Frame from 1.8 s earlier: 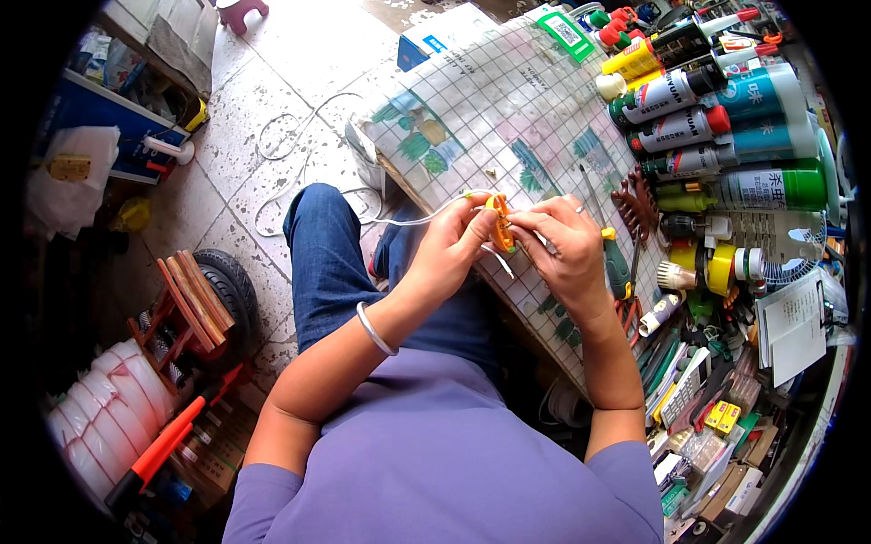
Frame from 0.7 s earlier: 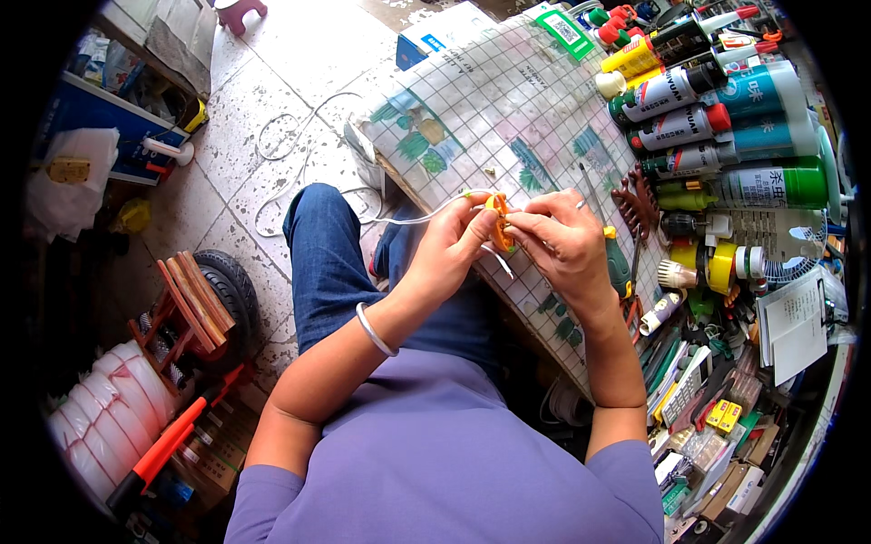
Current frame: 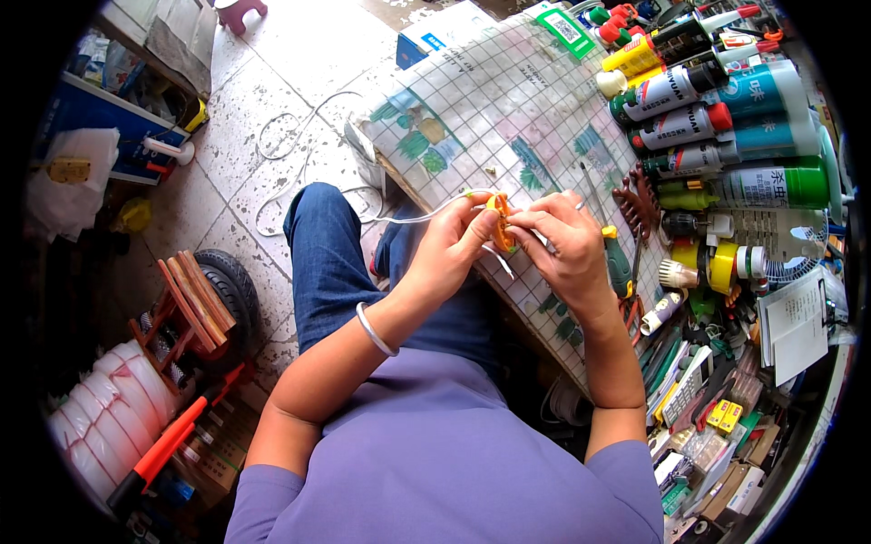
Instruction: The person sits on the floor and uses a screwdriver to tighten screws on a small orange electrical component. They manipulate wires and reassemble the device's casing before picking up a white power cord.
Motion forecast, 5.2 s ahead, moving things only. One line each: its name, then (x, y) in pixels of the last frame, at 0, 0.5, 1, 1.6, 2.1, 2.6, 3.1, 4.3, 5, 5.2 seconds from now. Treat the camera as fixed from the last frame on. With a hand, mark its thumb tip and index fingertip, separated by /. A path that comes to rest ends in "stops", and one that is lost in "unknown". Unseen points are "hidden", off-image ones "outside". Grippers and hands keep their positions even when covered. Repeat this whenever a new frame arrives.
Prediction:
orange oval switch casing: (501, 223) (502, 224) (500, 218) (499, 256) (498, 231) (483, 224) (482, 218) (489, 213) (504, 202) (506, 204)
white power cord: (419, 219) (422, 218) (489, 254) (541, 250) (537, 253) (515, 239) (497, 236) (519, 239) (485, 233) (487, 234)
left hand: (492, 209)/(501, 202) (492, 211)/(504, 201) (474, 195)/(499, 193) (473, 232)/(515, 225) (469, 208)/(504, 215) (469, 222)/(459, 218) (480, 252)/(488, 230) (485, 235)/(486, 230) (483, 208)/(482, 196) (486, 210)/(484, 193)
right hand: (517, 230)/(517, 221) (519, 230)/(522, 217) (506, 274)/(527, 246) (564, 246)/(557, 233) (547, 260)/(551, 248) (512, 242)/(517, 233) (503, 236)/(504, 229) (517, 240)/(518, 235) (491, 238)/(497, 240) (493, 235)/(500, 238)

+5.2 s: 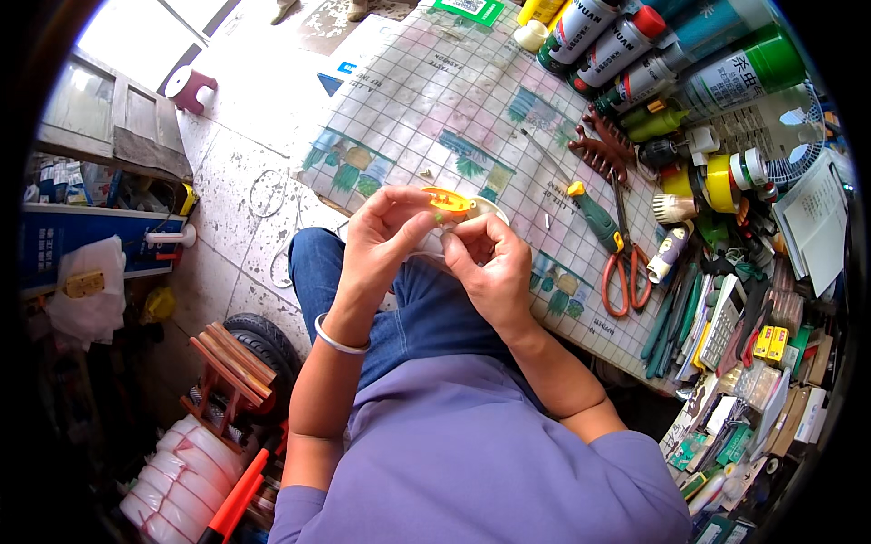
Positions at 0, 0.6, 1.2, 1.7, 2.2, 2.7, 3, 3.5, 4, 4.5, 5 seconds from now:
orange oval switch casing: (448, 201) (448, 201) (446, 200) (446, 198) (441, 198) (439, 209) (441, 227) (443, 246) (439, 243) (442, 243) (434, 241)
white power cord: (438, 237) (448, 232) (454, 238) (441, 256) (453, 248) (459, 244) (466, 252) (466, 259) (452, 271) (452, 270) (447, 255)
left hand: (428, 215)/(425, 198) (442, 227)/(441, 203) (446, 235)/(448, 227) (440, 244)/(440, 234) (435, 217)/(430, 179) (436, 221)/(433, 196) (444, 250)/(438, 197) (451, 264)/(439, 221) (441, 261)/(432, 223) (439, 263)/(436, 225) (435, 260)/(427, 224)
right hand: (443, 236)/(451, 236) (448, 236)/(456, 234) (446, 247)/(458, 219) (456, 247)/(457, 238) (478, 233)/(473, 227) (522, 219)/(514, 214) (500, 242)/(504, 234) (478, 246)/(487, 240) (460, 264)/(478, 263) (457, 258)/(474, 261) (444, 260)/(462, 263)

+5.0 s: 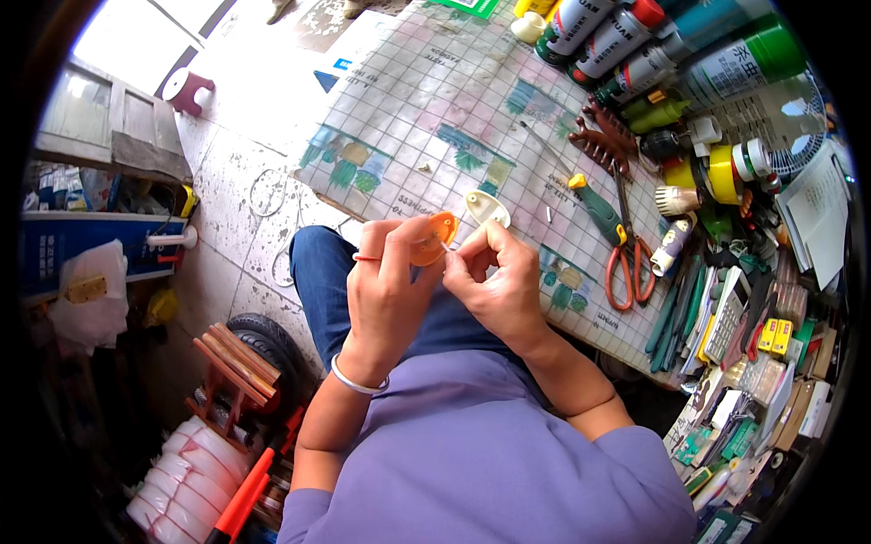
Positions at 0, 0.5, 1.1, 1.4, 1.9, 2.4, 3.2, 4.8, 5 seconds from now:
orange oval switch casing: (434, 237) (435, 238) (433, 234) (442, 225) (446, 216) (446, 220) (451, 193) (464, 195) (446, 198)
white power cord: (448, 250) (444, 248) (455, 266) (444, 266) (444, 261) (423, 255) (358, 259) (356, 222) (343, 233)
green and yellow screwdriver: (584, 190) (584, 190) (584, 190) (584, 190) (584, 190) (584, 190) (494, 133) (459, 83) (439, 96)
left hand: (436, 256)/(427, 219) (435, 251)/(431, 219) (443, 252)/(422, 206) (431, 244)/(429, 215) (441, 243)/(453, 229) (427, 225)/(433, 215) (451, 225)/(460, 216) (459, 230)/(467, 220) (445, 232)/(453, 224)
right hand: (445, 255)/(463, 259) (447, 255)/(464, 255) (461, 250)/(466, 248) (463, 253)/(465, 244) (446, 252)/(454, 243) (597, 226)/(611, 197) (527, 91)/(523, 28) (435, 27)/(434, 4) (424, 45)/(419, 13)

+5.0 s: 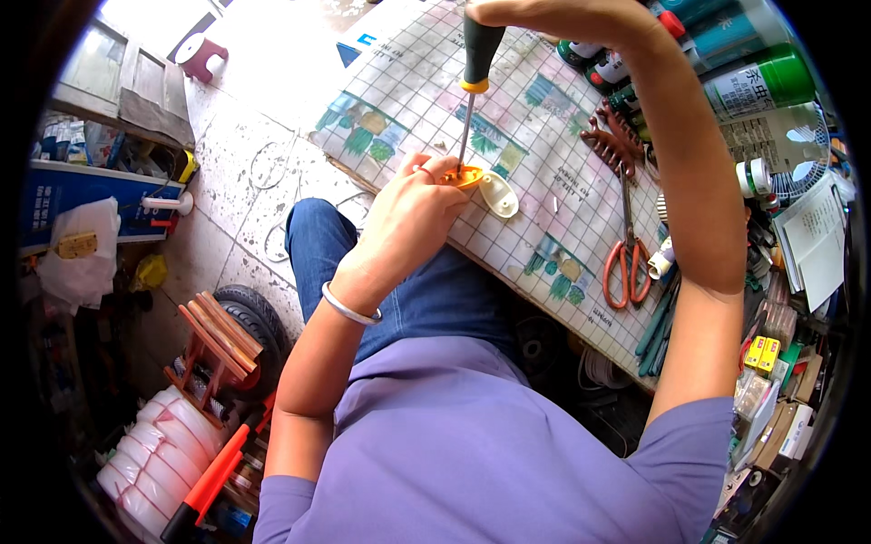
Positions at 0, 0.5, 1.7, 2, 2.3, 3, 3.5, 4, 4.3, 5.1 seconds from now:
orange oval switch casing: (463, 177) (471, 177) (455, 167) (467, 186) (467, 199) (480, 206) (481, 209) stops
white power cord: (354, 199) (361, 192) (463, 233) (477, 241) (478, 249) stops
green and yellow screwdriver: (476, 72) (548, 69) (557, 151) stops
left hand: (457, 211)/(466, 204) (464, 210)/(474, 202) (454, 192)/(450, 152) (465, 209)/(472, 168) (465, 222)/(462, 170) (474, 226)/(474, 185) (474, 229)/(477, 189) (469, 230)/(473, 193) (470, 231)/(473, 196) (472, 233)/(478, 199)
right hand: (474, 20)/outside (588, 28)/(583, 6) (521, 179)/(517, 173) (514, 193)/(517, 189) (508, 218)/(520, 219) (486, 220)/(506, 228) (486, 221)/(503, 227) (480, 223)/(495, 228) (484, 222)/(500, 225) (482, 222)/(494, 219)

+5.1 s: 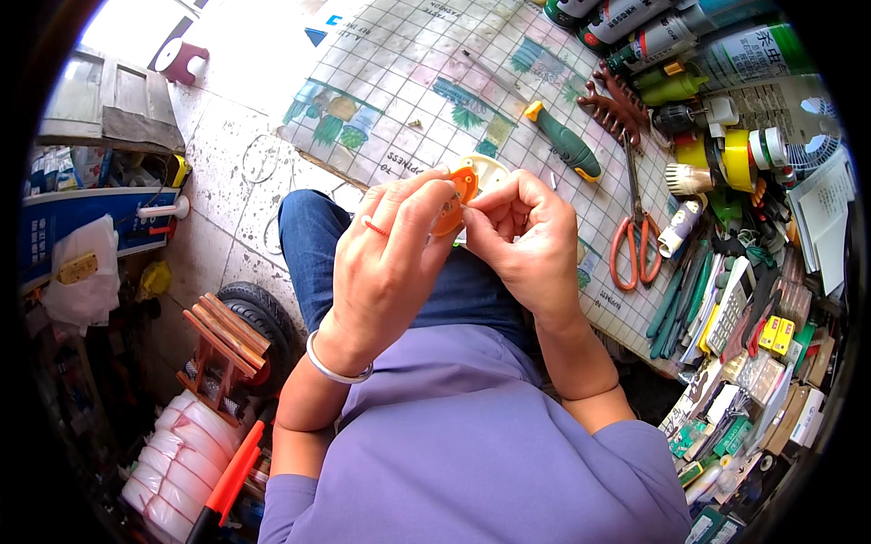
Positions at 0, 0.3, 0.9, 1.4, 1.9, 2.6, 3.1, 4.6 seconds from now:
orange oval switch casing: (456, 200) (451, 202) (451, 208) (443, 180) (458, 202) (433, 157) stops
white power cord: (461, 243) (467, 243) (458, 245) (459, 238) (482, 227) (487, 203) (507, 210) (516, 218)
left hand: (451, 221)/(450, 186) (456, 225)/(442, 182) (462, 230)/(441, 182) (452, 202)/(428, 155) (463, 223)/(440, 169) (486, 220)/(480, 182) (494, 220)/(487, 210) (498, 226)/(492, 217)
right hand: (461, 208)/(474, 204) (469, 209)/(481, 203) (475, 215)/(485, 207) (504, 188)/(503, 178) (522, 179)/(520, 169) (498, 194)/(500, 180) (527, 210)/(521, 195) (523, 219)/(527, 204)

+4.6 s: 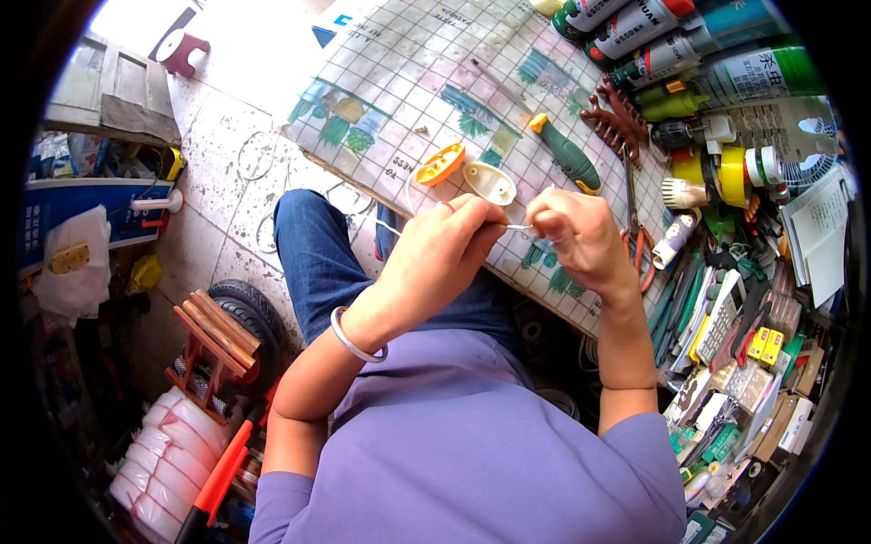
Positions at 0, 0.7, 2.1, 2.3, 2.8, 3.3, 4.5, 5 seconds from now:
orange oval switch casing: (440, 165) (440, 165) (444, 173) (443, 173) (445, 173) (444, 170) (441, 194) (450, 219)
white power cord: (516, 227) (521, 238) (456, 203) (456, 203) (456, 203) (456, 203) (460, 246) (480, 234)
green and yellow screwdriver: (546, 132) (546, 132) (517, 103) (508, 105) (490, 110) (592, 131) (583, 138) (583, 138)
left hand: (500, 235)/(494, 225) (503, 242)/(499, 232) (447, 190)/(435, 151) (447, 190)/(435, 151) (449, 192)/(434, 158) (450, 190)/(436, 155) (444, 218)/(429, 175) (458, 257)/(438, 192)
right hand: (524, 229)/(529, 214) (523, 225)/(536, 223) (545, 82)/outside (540, 75)/outside (541, 108)/(484, 22) (604, 171)/(630, 162) (515, 199)/(513, 194) (489, 245)/(508, 247)

